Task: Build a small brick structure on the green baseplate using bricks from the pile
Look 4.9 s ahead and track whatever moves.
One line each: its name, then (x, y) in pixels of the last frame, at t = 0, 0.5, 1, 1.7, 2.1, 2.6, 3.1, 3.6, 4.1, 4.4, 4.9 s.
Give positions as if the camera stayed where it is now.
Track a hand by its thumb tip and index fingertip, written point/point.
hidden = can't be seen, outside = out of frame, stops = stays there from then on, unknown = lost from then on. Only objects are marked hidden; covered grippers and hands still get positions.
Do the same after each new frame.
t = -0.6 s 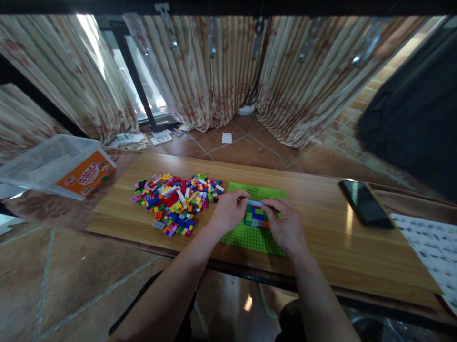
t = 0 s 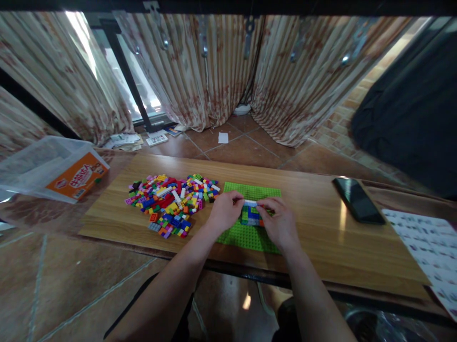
long white brick: (176, 198) (176, 198) (176, 198) (176, 198) (176, 198) (176, 198) hidden hidden hidden (203, 201) (246, 207)
left hand: (242, 201)/(246, 202) (240, 199)/(245, 204) (244, 199)/(247, 203) (244, 200)/(248, 204) (244, 200)/(247, 205) (236, 192)/(241, 195) (183, 189)/(182, 192) (176, 197)/(178, 193) (178, 195)/(181, 189) (205, 192)/(208, 184) (244, 203)/(245, 197)
right hand: (259, 205)/(255, 205) (264, 203)/(261, 204) (264, 202)/(260, 204) (258, 203)/(256, 203) (258, 203)/(256, 203) (266, 201)/(264, 201) (261, 202)/(259, 204) (260, 203)/(258, 204) (262, 201)/(259, 204) (264, 201)/(260, 203) (267, 200)/(263, 202)

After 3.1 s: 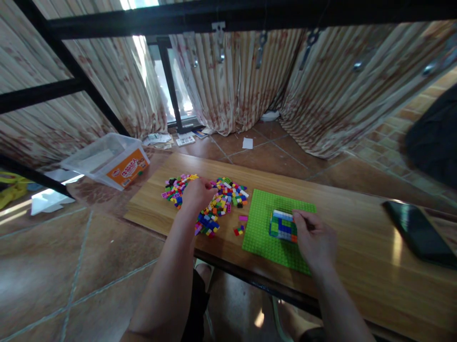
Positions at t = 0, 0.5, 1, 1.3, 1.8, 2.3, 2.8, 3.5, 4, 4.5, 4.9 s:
long white brick: hidden hidden hidden (238, 204) (279, 217) (284, 214) (281, 217) stops
left hand: (214, 189)/(212, 192) (206, 196)/(208, 192) (209, 194)/(212, 189) (240, 196)/(242, 188) (277, 212)/(278, 206) (278, 213)/(279, 210) (271, 213)/(275, 213) (273, 210)/(276, 213) (275, 212)/(277, 214) (276, 211)/(277, 215) (272, 205)/(276, 212)
right hand: (296, 214)/(291, 215) (295, 214)/(290, 216) (297, 213)/(292, 216) (300, 213)/(293, 214) (304, 213)/(297, 214) (288, 218)/(281, 216) (291, 220)/(285, 218) (298, 214)/(294, 213) (291, 214)/(291, 214) (291, 214)/(288, 215) (303, 212)/(297, 215)

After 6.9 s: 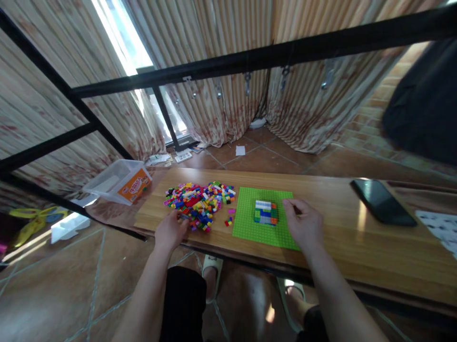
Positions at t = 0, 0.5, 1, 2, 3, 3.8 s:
wide grey brick: (181, 220) (275, 204) (274, 206) (269, 206) stops
left hand: (186, 219)/(183, 217) (273, 209)/(279, 201) (272, 211)/(277, 205) (268, 211)/(276, 200) stops
right hand: (285, 202)/(281, 206) (287, 203)/(282, 203) (281, 202)/(275, 204) (275, 203)/(271, 204) stops

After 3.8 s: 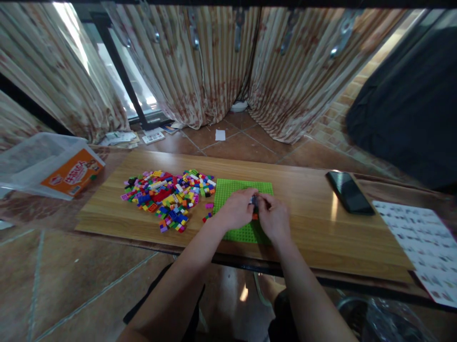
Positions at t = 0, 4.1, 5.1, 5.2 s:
left hand: (251, 205)/(260, 194) (158, 191)/(163, 190) (172, 206)/(173, 199) (172, 206)/(174, 199)
right hand: (260, 198)/(254, 198) (314, 202)/(299, 195) (274, 190)/(269, 188) (273, 190)/(269, 189)

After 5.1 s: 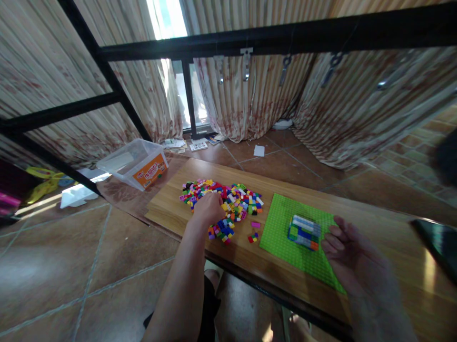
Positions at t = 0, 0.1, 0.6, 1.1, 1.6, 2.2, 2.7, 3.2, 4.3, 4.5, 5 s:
stacked yellow bricks: hidden hidden (243, 201) (284, 215) (297, 225) (294, 215) (285, 211) (292, 215) (296, 224) (295, 227) (296, 228)
left hand: (221, 213)/(222, 207) (221, 213)/(222, 208) (242, 206)/(243, 198) (286, 221)/(289, 217) (303, 229)/(302, 225) (292, 217)/(299, 207) (287, 216)/(288, 205) (302, 228)/(296, 213) (303, 235)/(299, 221) (304, 230)/(296, 225) (307, 231)/(297, 226)
right hand: (345, 225)/(336, 222) (344, 225)/(335, 222) (326, 224)/(318, 221) (291, 224)/(287, 218) (311, 227)/(302, 232) (274, 236)/(268, 229) (295, 223)/(290, 219) (297, 223)/(293, 222) (303, 221)/(295, 222) (300, 222)/(295, 224) (300, 223)/(294, 223)

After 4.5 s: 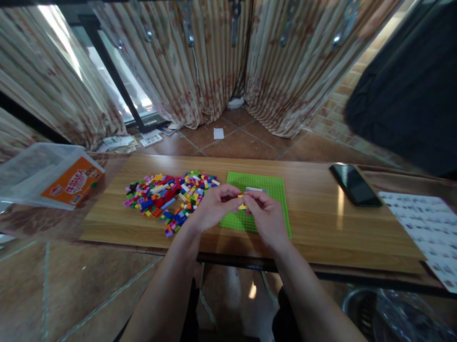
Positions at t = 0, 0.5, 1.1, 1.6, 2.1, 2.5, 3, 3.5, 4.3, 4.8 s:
stacked yellow bricks: (241, 201) (242, 201) (243, 200) (242, 197) (242, 198) (242, 197) (241, 200) (228, 191) (217, 188) (229, 193)
small yellow brick: hidden hidden hidden hidden hidden hidden (246, 199) (242, 197) (217, 209) hidden
left hand: (247, 201)/(243, 199) (250, 202)/(243, 200) (251, 202)/(245, 199) (247, 205)/(245, 197) (247, 206)/(242, 201) (245, 204)/(242, 200) (246, 204)/(244, 199) (231, 193)/(229, 186) (217, 192)/(220, 179) (232, 200)/(232, 189)
right hand: (243, 195)/(242, 198) (244, 197)/(242, 197) (246, 197)/(243, 197) (240, 203)/(243, 195) (241, 203)/(243, 201) (241, 202)/(242, 200) (247, 201)/(243, 202) (239, 202)/(240, 199) (218, 206)/(215, 203) (232, 201)/(232, 197)

